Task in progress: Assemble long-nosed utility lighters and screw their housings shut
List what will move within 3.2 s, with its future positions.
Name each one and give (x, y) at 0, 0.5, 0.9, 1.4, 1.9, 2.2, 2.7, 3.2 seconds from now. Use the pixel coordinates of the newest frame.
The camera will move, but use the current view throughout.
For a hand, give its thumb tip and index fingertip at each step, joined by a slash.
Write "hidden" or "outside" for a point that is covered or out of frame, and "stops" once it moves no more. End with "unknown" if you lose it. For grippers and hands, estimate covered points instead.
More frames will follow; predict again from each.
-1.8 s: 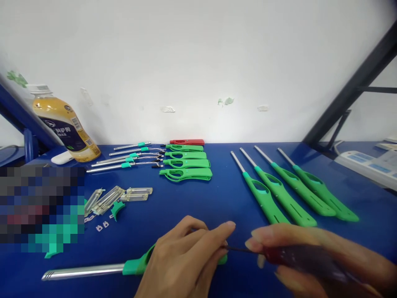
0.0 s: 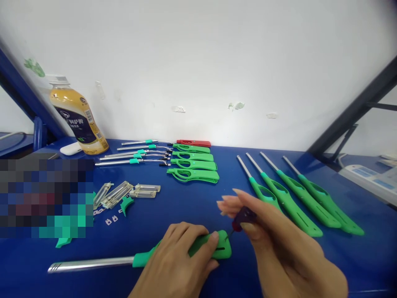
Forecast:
red and purple screwdriver: (239, 223) (241, 223) (241, 228) (243, 227) (244, 223) (242, 232) (240, 226) (244, 227)
right hand: (241, 217)/(238, 195) (239, 221)/(238, 209) (239, 223)/(235, 209) (254, 217)/(239, 210) (243, 220)/(243, 199) (253, 220)/(235, 211) (238, 224)/(229, 212) (242, 224)/(240, 208)

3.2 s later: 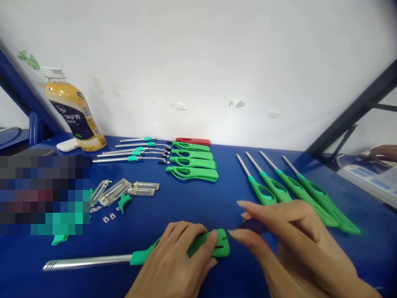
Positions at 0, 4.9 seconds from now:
green long-nosed utility lighter: (146, 256) (306, 187)
green lower housing half: (192, 175) (180, 241)
green housing cover half: (192, 172) (179, 234)
left hand: (213, 253)/(218, 235) (102, 213)/(112, 196)
right hand: (242, 223)/(241, 207) (194, 248)/(192, 225)

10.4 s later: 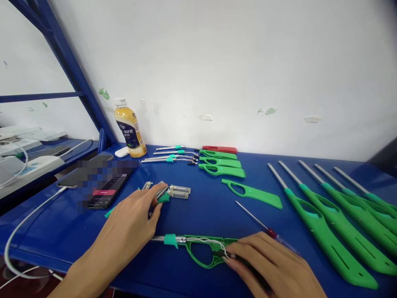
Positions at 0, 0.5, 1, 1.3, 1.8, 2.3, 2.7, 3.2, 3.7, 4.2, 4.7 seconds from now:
teal plastic trigger: (163, 198) (203, 255) (212, 253) (212, 253) (213, 255) (214, 251) stops
left hand: (159, 200)/(165, 184) (181, 249)/(200, 243) (189, 244)/(203, 252) (189, 244)/(203, 250) (191, 242)/(205, 253) (182, 236)/(206, 243) (187, 235)/(207, 246) (192, 235)/(205, 247) (195, 236)/(207, 244) (193, 237)/(207, 245) (190, 241)/(208, 244)

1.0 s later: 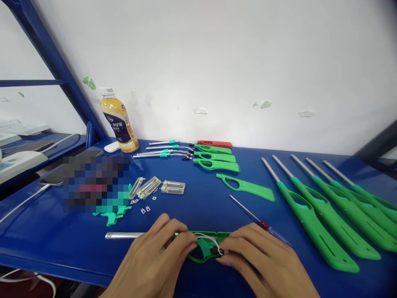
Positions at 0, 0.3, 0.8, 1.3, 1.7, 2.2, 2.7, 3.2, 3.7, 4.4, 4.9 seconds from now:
metal nozzle tube with teal collar and wires: (158, 237) (160, 235) (160, 236) (160, 234) (162, 232) (162, 231) (163, 231) (163, 231) (163, 231) stops
left hand: (182, 239)/(196, 247) (182, 239)/(196, 245) (184, 238)/(198, 248) (175, 232)/(199, 238) (179, 231)/(200, 240) (185, 230)/(198, 242) (188, 232)/(201, 239) (186, 232)/(200, 240) (183, 237)/(202, 239) (195, 247)/(206, 242) (192, 248)/(204, 246)

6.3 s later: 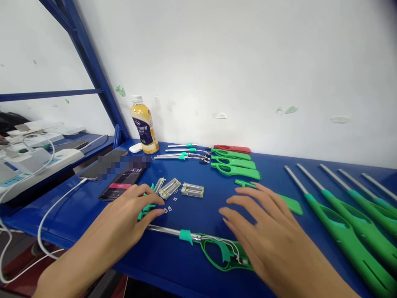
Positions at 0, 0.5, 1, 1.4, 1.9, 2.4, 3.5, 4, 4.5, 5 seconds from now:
clear plastic fuel tank: (192, 194) (190, 194) (215, 204) (244, 216) (246, 223) (246, 225) (249, 226) (250, 229) (230, 260) (243, 230)
small white plastic clip: (169, 209) (169, 209) (169, 209) (169, 211) (196, 193) (234, 196) (272, 211) (273, 219) (265, 218) (264, 204)
left hand: (164, 206)/(163, 205) (164, 206)/(165, 214) (161, 205)/(164, 209) (164, 205)/(165, 215) (185, 192)/(185, 198) (216, 193)/(226, 188) (234, 203)/(251, 212) (224, 202)/(242, 213) (220, 202)/(235, 213) (228, 200)/(247, 200)
right hand: (234, 221)/(222, 216) (190, 196)/(194, 192) (217, 202)/(221, 204) (260, 226)/(242, 211) (248, 225)/(241, 221) (248, 226)/(241, 224) (251, 232)/(244, 221) (251, 234)/(246, 223) (235, 244)/(230, 241) (245, 235)/(240, 221)

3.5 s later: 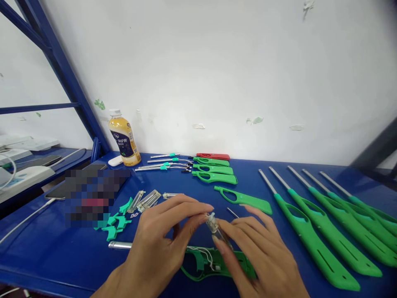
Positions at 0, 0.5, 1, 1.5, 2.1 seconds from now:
clear plastic fuel tank: (218, 232) (218, 234) (196, 268) (211, 236) (217, 234)
left hand: (201, 210)/(214, 218) (193, 210)/(207, 220) (192, 210)/(204, 220) (197, 208)/(212, 207) (196, 212)/(211, 225)
right hand: (220, 237)/(213, 227) (220, 239)/(213, 229) (203, 251)/(197, 249) (214, 241)/(209, 228) (219, 241)/(213, 225)

